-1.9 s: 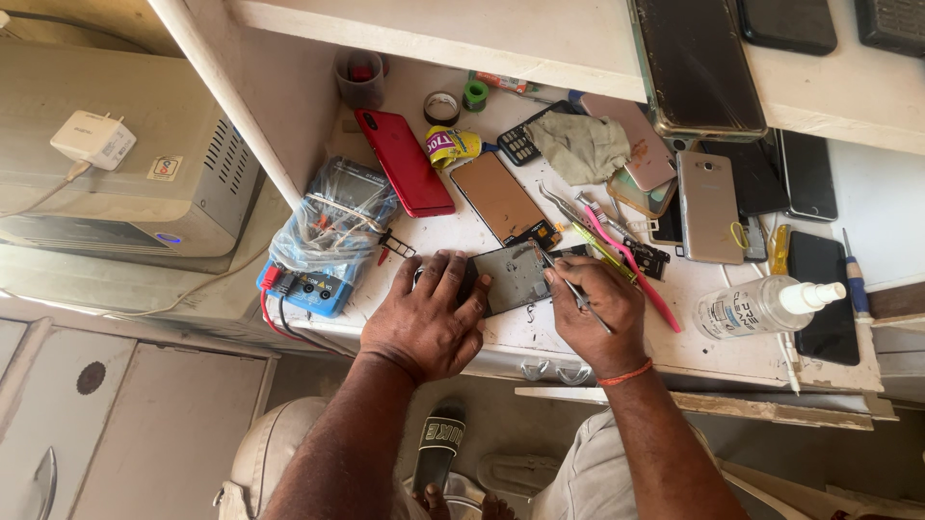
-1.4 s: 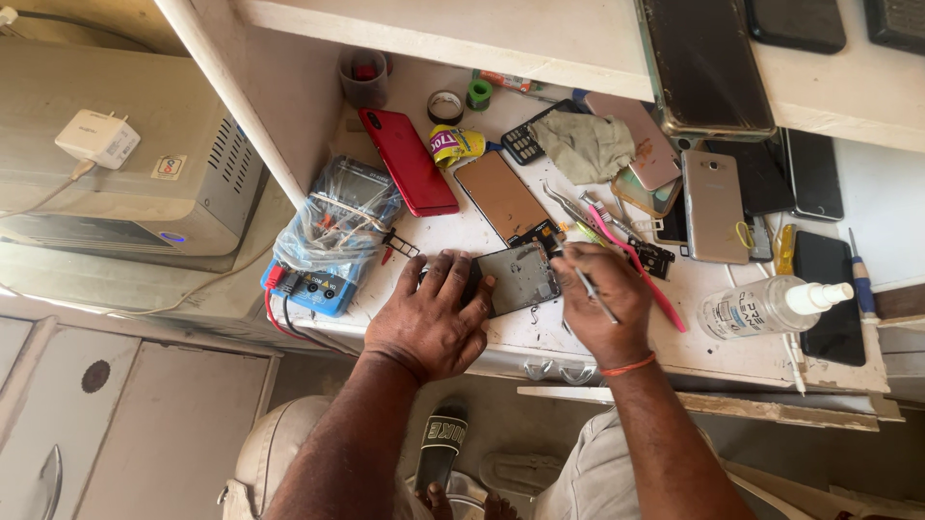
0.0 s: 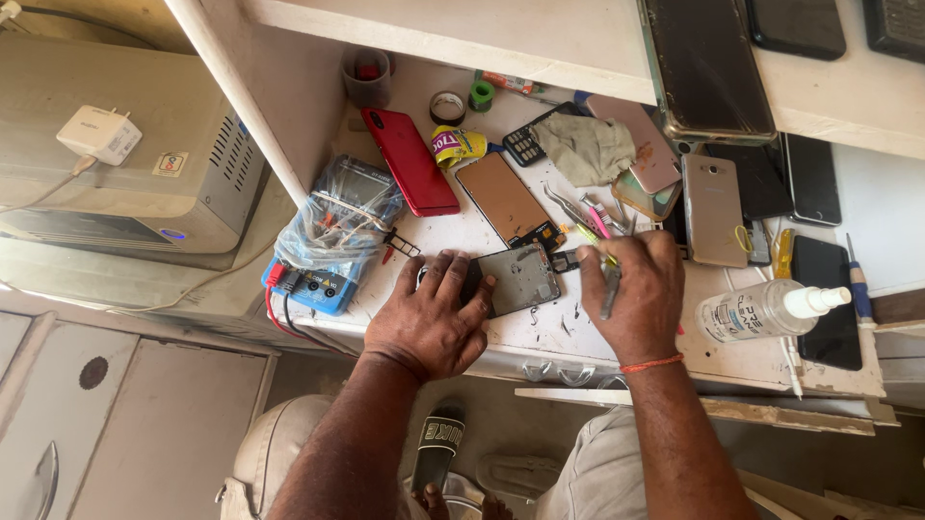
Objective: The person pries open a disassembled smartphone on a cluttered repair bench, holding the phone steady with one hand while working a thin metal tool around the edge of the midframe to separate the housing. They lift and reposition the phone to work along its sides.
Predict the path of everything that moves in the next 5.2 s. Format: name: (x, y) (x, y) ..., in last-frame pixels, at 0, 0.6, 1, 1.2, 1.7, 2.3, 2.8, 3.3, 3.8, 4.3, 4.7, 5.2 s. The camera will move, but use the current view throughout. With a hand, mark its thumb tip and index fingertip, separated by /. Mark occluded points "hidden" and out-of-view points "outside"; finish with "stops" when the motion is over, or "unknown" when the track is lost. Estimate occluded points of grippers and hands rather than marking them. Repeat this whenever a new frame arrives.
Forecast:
disassembled smartphone midframe: (491, 283) (490, 282) (497, 288) (504, 270) (484, 266) stops
thin metal pry tool: (610, 289) (562, 275) (566, 287) (573, 298) (615, 317) (594, 347) (592, 352) (584, 349) (577, 340) (586, 348) (570, 325) (560, 309)
left hand: (480, 329)/(485, 276) (478, 329)/(486, 275) (478, 325)/(479, 258) (478, 323)/(476, 251) (484, 328)/(481, 268) (492, 331)/(473, 270) (495, 330)/(483, 261) stops
right hand: (590, 253)/(603, 249) (538, 286)/(535, 243) (516, 326)/(540, 268) (512, 309)/(554, 266) (586, 274)/(579, 252) (565, 325)/(565, 311) (564, 324)/(562, 312) (556, 322)/(558, 312) (551, 316)/(551, 305) (555, 321)/(558, 313) (541, 300)/(545, 295) (529, 285)/(532, 277)

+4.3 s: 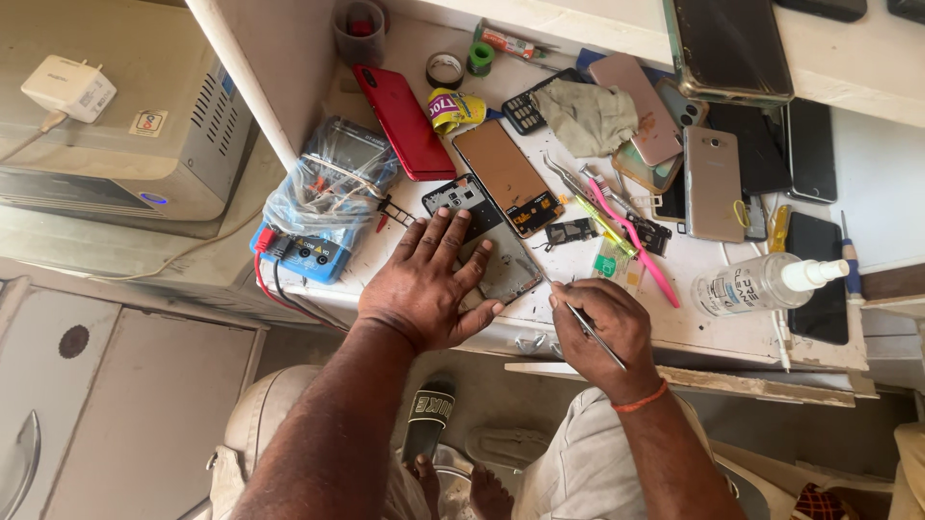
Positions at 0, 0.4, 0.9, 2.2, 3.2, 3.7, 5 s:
thin metal pry tool: (585, 324) (571, 302) (562, 286) (588, 312) (580, 320) stops
right hand: (557, 298)/(560, 289) (543, 278)/(548, 273) (532, 263)/(536, 256) (553, 286)/(556, 275) (554, 298)/(556, 289) stops

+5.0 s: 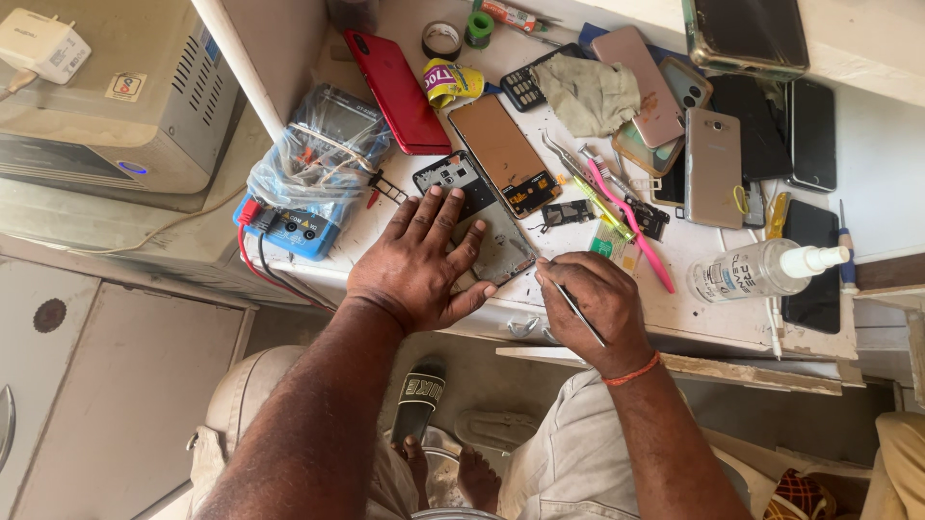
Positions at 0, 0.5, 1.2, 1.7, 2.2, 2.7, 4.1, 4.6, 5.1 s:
thin metal pry tool: (568, 300) (561, 289) (556, 287) (555, 284) (549, 264) (536, 242) (538, 234) (570, 229) (532, 239)
right hand: (542, 276)/(543, 267) (532, 264)/(534, 258) (526, 259)/(530, 257) (526, 260)/(530, 250) (520, 242)/(523, 236) (507, 223)/(512, 213) (506, 216)/(514, 209) (533, 205)/(540, 192) (510, 216)/(513, 208)

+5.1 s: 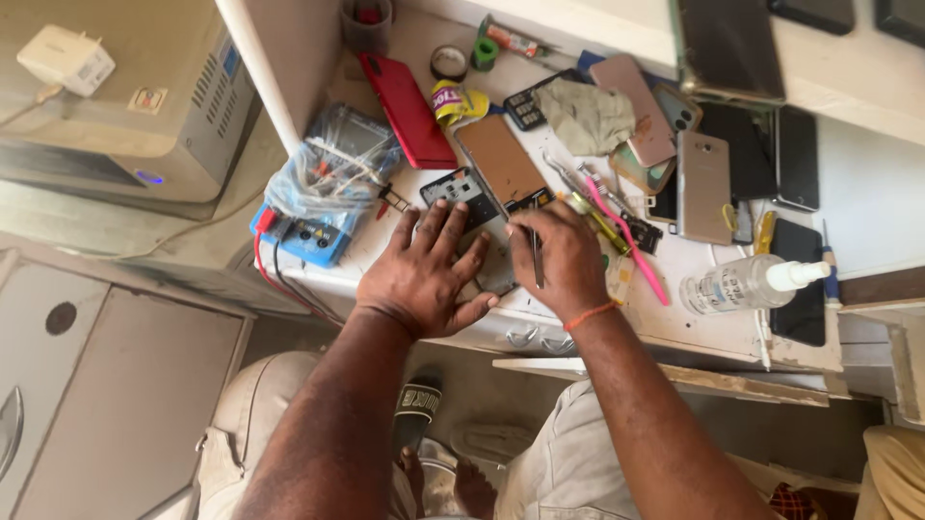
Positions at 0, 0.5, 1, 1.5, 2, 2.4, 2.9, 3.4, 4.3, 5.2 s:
disassembled smartphone midframe: (480, 235) (482, 240) (482, 246) (483, 262) (483, 265) (477, 265) (483, 267) stops
thin metal pry tool: (535, 253) (585, 286) (576, 271) (632, 277) (597, 297) (572, 309) (568, 324) (565, 333) (552, 340) (565, 343)
right hand: (514, 230)/(516, 223) (573, 235)/(579, 247) (565, 243)/(576, 210) (585, 265)/(578, 254) (564, 271)/(559, 261) (542, 290)/(551, 284) (541, 304)/(552, 299) (541, 306)/(551, 306) (534, 301)/(543, 311) (544, 314)/(555, 317)

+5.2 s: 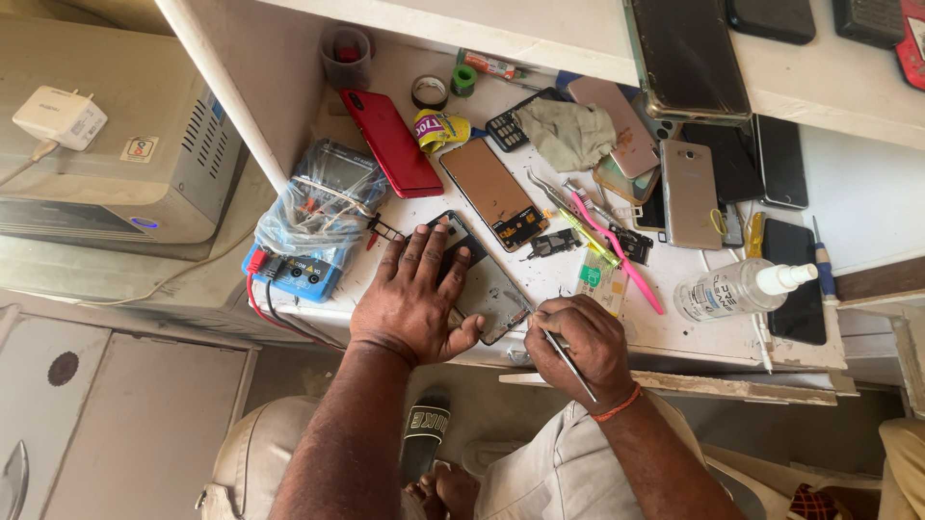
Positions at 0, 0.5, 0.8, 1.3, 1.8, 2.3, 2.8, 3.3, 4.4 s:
thin metal pry tool: (559, 351) (550, 342) (552, 332) (566, 339) (567, 341) (565, 340) (564, 340) (557, 333) (538, 305)
right hand: (535, 321)/(546, 324) (527, 312)/(535, 317) (523, 303)/(535, 305) (534, 309)/(546, 312) (532, 311)/(544, 314) (533, 310)/(545, 313) (532, 310)/(545, 312) (526, 304)/(538, 306) (507, 282)/(521, 282)

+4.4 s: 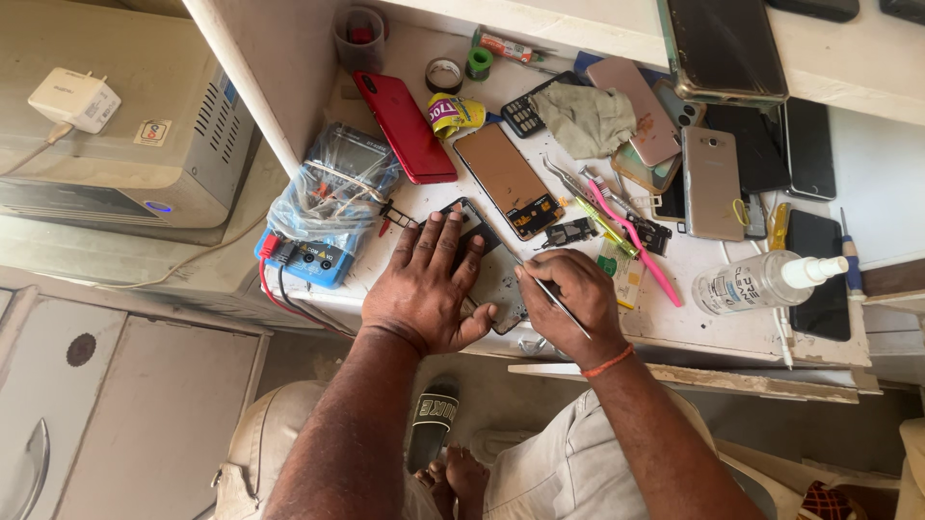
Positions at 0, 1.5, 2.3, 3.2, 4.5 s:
thin metal pry tool: (551, 295) (530, 262) (551, 295) (531, 268) (585, 336)
right hand: (519, 271)/(534, 271) (500, 241)/(511, 240) (521, 269)/(531, 271) (503, 244)/(514, 246) (551, 307)/(565, 309)

